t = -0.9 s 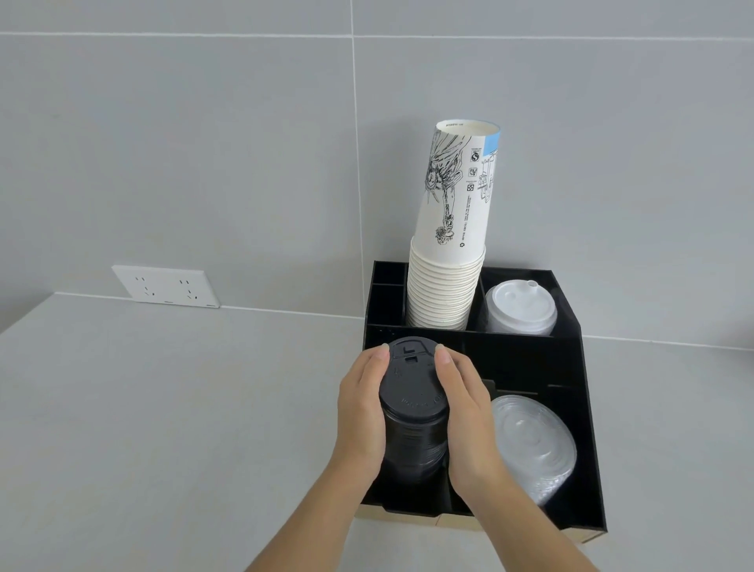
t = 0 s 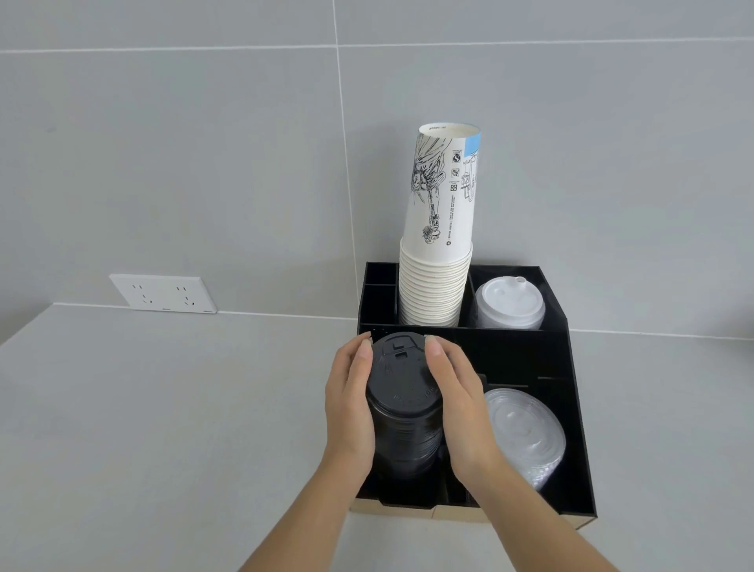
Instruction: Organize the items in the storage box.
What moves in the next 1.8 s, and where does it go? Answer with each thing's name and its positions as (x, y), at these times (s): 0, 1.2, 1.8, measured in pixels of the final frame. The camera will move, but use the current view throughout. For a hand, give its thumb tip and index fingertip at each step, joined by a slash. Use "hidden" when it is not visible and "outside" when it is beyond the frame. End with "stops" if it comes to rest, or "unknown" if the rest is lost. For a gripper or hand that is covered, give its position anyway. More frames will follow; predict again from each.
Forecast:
left hand: (368, 345)/(381, 333) (535, 412)/(518, 374) (503, 435)/(498, 402)
right hand: (432, 348)/(413, 334) (561, 390)/(549, 361) (519, 424)/(530, 387)

